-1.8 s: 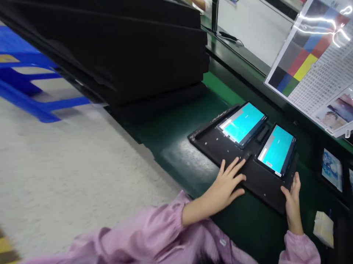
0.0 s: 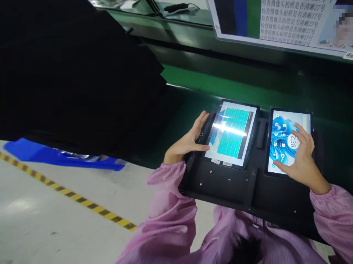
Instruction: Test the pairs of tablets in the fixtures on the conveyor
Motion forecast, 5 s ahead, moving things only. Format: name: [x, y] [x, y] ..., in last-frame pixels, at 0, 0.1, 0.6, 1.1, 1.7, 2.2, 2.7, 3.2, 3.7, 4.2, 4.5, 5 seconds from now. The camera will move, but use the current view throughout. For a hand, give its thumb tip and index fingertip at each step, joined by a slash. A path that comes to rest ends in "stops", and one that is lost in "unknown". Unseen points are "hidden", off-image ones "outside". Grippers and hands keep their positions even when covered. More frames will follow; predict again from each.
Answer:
left hand: [210, 148]/[204, 110] [211, 149]/[205, 111] [214, 151]/[208, 113] [213, 149]/[208, 113] [212, 147]/[208, 114] [212, 148]/[209, 115] [209, 141]/[207, 112] [244, 156]/[245, 155] [242, 152]/[243, 153] [230, 151]/[234, 149] [225, 154]/[230, 151] [234, 158]/[243, 149]
right hand: [274, 157]/[288, 133] [272, 159]/[288, 132] [275, 154]/[299, 126] [283, 150]/[303, 126] [282, 151]/[296, 129] [282, 158]/[294, 130] [299, 146]/[320, 125] [305, 153]/[316, 129] [308, 157]/[316, 129] [306, 157]/[315, 128] [305, 155]/[316, 127] [301, 156]/[316, 127]

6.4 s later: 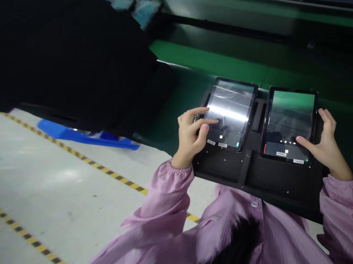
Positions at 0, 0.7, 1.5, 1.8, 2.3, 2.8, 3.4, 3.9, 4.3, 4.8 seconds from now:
left hand: [206, 123]/[217, 122] [222, 134]/[229, 132] [227, 148]/[236, 131] [220, 138]/[228, 133] [230, 151]/[239, 133] [220, 144]/[227, 133] [208, 125]/[222, 122] [208, 125]/[221, 123] [211, 125]/[222, 126] [222, 112]/[226, 106]
right hand: [295, 138]/[319, 110] [296, 137]/[319, 110] [297, 137]/[319, 110] [297, 138]/[319, 109] [297, 139]/[320, 110] [297, 139]/[320, 110] [297, 138]/[319, 111] [298, 137]/[319, 110] [297, 139]/[319, 110] [305, 121]/[321, 103]

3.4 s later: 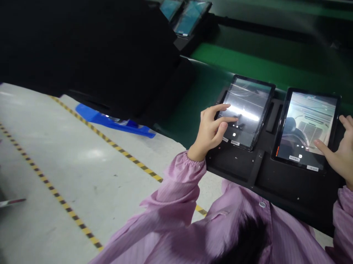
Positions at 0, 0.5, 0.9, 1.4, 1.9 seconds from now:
left hand: [225, 122]/[237, 120] [225, 122]/[236, 120] [228, 122]/[237, 124] [237, 110]/[242, 105] [223, 91]/[224, 83]
right hand: [312, 143]/[340, 116] [314, 142]/[340, 116] [313, 144]/[339, 116] [322, 126]/[342, 109] [319, 126]/[319, 115]

